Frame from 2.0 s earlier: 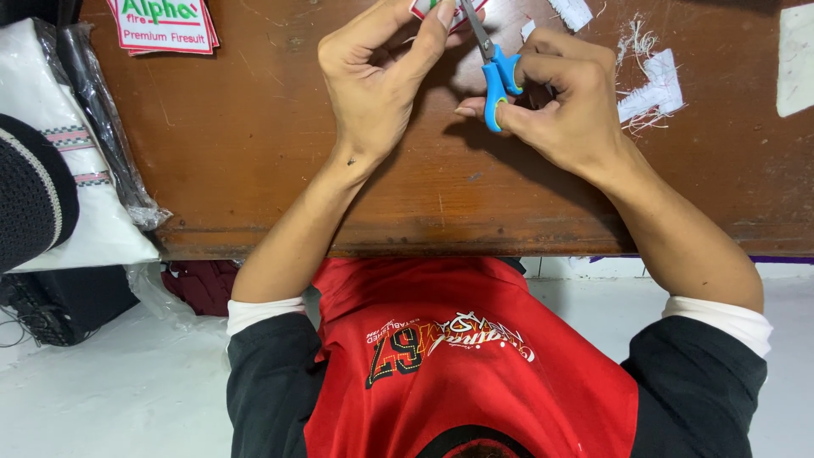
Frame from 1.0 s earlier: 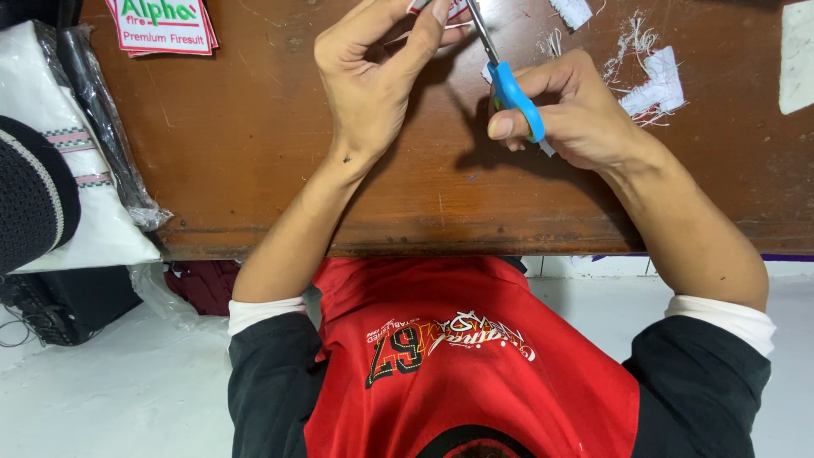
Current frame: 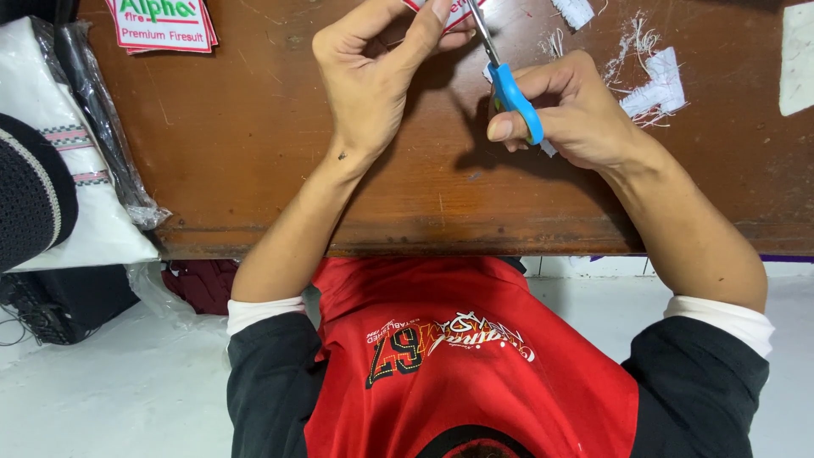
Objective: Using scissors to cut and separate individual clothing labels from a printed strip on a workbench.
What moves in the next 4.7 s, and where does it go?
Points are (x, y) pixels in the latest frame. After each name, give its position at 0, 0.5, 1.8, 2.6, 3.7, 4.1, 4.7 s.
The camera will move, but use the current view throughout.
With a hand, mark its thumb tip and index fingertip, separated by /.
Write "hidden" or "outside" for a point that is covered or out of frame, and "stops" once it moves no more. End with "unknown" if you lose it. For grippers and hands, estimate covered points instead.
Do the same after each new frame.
blue-handled scissors: (500, 73) (501, 72) (497, 72) (502, 60) (500, 49) (503, 44) (506, 43)
right hand: (490, 132)/(513, 139) (492, 131)/(512, 139) (479, 134)/(511, 143) (469, 112)/(519, 110) (476, 82)/(537, 82) (510, 75)/(548, 79) (524, 69)/(554, 75)

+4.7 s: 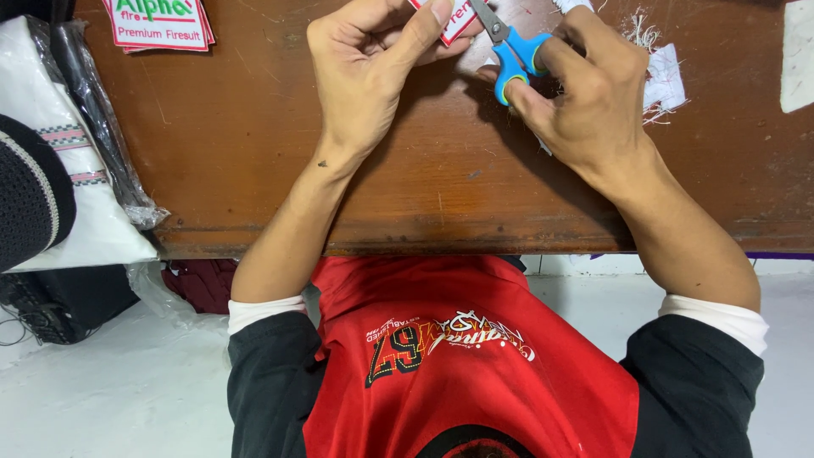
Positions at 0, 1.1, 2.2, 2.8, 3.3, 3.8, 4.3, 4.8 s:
blue-handled scissors: (505, 43) (498, 65) (571, 35) outside outside outside (574, 12) (562, 18)
red-bordered Alpha clothing label: (452, 15) (445, 9) outside outside outside outside (486, 58) (485, 63)
left hand: (446, 10)/(451, 10) outside outside outside (389, 5)/outside (439, 15)/outside (502, 59)/(498, 16) (485, 50)/(482, 23)
right hand: (523, 69)/(553, 75) (509, 75)/(556, 74) (612, 39)/(626, 37) (660, 2)/(677, 0) (626, 10)/outside (551, 23)/(589, 11) (527, 51)/(590, 49) (520, 53)/(580, 57)

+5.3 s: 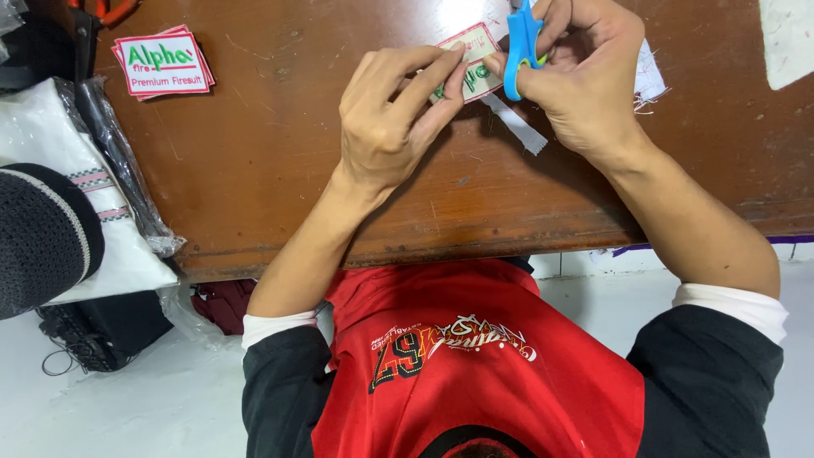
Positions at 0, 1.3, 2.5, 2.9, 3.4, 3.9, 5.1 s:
blue-handled scissors: (523, 25) (462, 94) (462, 87) (454, 97) (450, 95) (450, 92) hidden
red-bordered Alpha clothing label: (460, 69) (399, 48) (401, 50) (400, 48) (408, 48) (406, 52) hidden
left hand: (464, 66)/(458, 54) (389, 35)/(380, 29) (384, 31)/(380, 32) (371, 20)/(384, 19) (382, 24)/(391, 14) (383, 28)/(397, 10) (474, 97)/(497, 86)
right hand: (487, 61)/(542, 58) (466, 143)/(482, 146) (472, 135)/(482, 142) (461, 142)/(475, 150) (469, 124)/(481, 155) (474, 113)/(484, 155) unknown

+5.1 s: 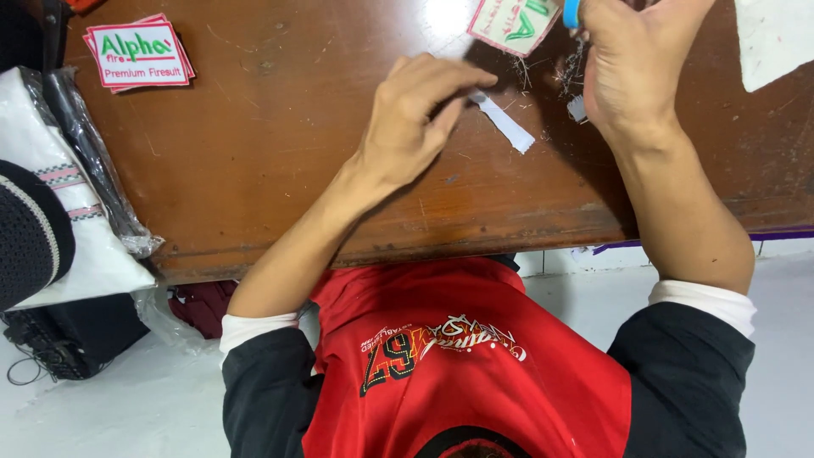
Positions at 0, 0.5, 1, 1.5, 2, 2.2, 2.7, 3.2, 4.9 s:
blue-handled scissors: hidden (535, 18) (526, 24) (535, 24) (519, 19) (499, 35) (477, 81) (475, 81) (560, 10)
red-bordered Alpha clothing label: hidden (480, 39) (479, 40) (489, 40) (473, 38) (456, 32) (445, 34) (446, 36) (495, 19)
left hand: (466, 92)/(488, 81) (484, 79)/(485, 61) (487, 82)/(488, 75) (455, 56)/(455, 47) (434, 50)/(436, 39) (414, 36)/(413, 29) (395, 25)/(397, 13) (401, 28)/(406, 19) (470, 77)/(443, 42)

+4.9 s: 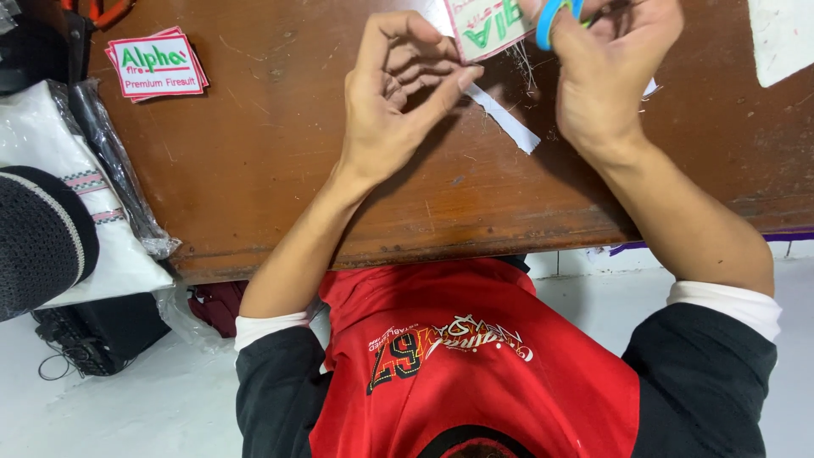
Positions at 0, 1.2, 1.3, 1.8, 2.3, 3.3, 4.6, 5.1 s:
blue-handled scissors: (557, 10) (511, 25) (511, 23) (506, 26) (504, 26) (455, 84) (534, 25) (542, 21)
red-bordered Alpha clothing label: (492, 22) (504, 65) (503, 65) (498, 64) (493, 63) (461, 19) (461, 30) (479, 31)
left hand: (466, 79)/(438, 46) (455, 79)/(455, 60) (453, 72)/(452, 53) (455, 71)/(452, 53) (449, 70)/(443, 62) (393, 28)/(391, 18) (414, 46)/(404, 34) (468, 89)/(477, 75)
right hand: outside/(572, 30) (497, 68)/(552, 64) (496, 64)/(555, 63) (498, 69)/(545, 63) (494, 63)/(545, 60) (458, 125)/(473, 142) (489, 37)/(551, 64) unknown

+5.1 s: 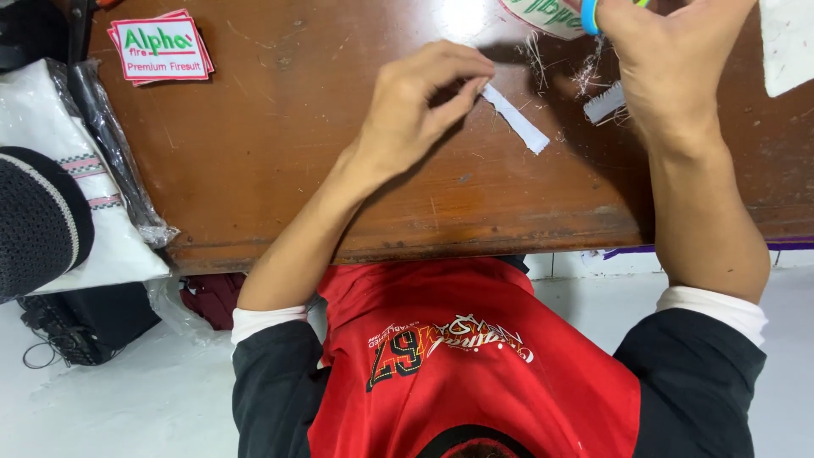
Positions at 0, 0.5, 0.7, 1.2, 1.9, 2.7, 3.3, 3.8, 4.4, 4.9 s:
blue-handled scissors: (562, 19) (571, 15) (545, 16) (530, 24) (520, 28) (515, 28) (518, 26) (466, 85) (466, 78) (470, 84)
red-bordered Alpha clothing label: (498, 27) (515, 30) (493, 53) (500, 70) (496, 71) (500, 73) (492, 74) (433, 43) (428, 53) (443, 43)
left hand: (483, 86)/(492, 71) (485, 75)/(449, 23) (458, 46)/(437, 11) (473, 59)/(472, 38) (466, 54)/(459, 46) (475, 55)/(471, 44) (459, 49)/(457, 39) (406, 17)/(398, 22) (408, 18)/(399, 23) (397, 11)/(390, 7)

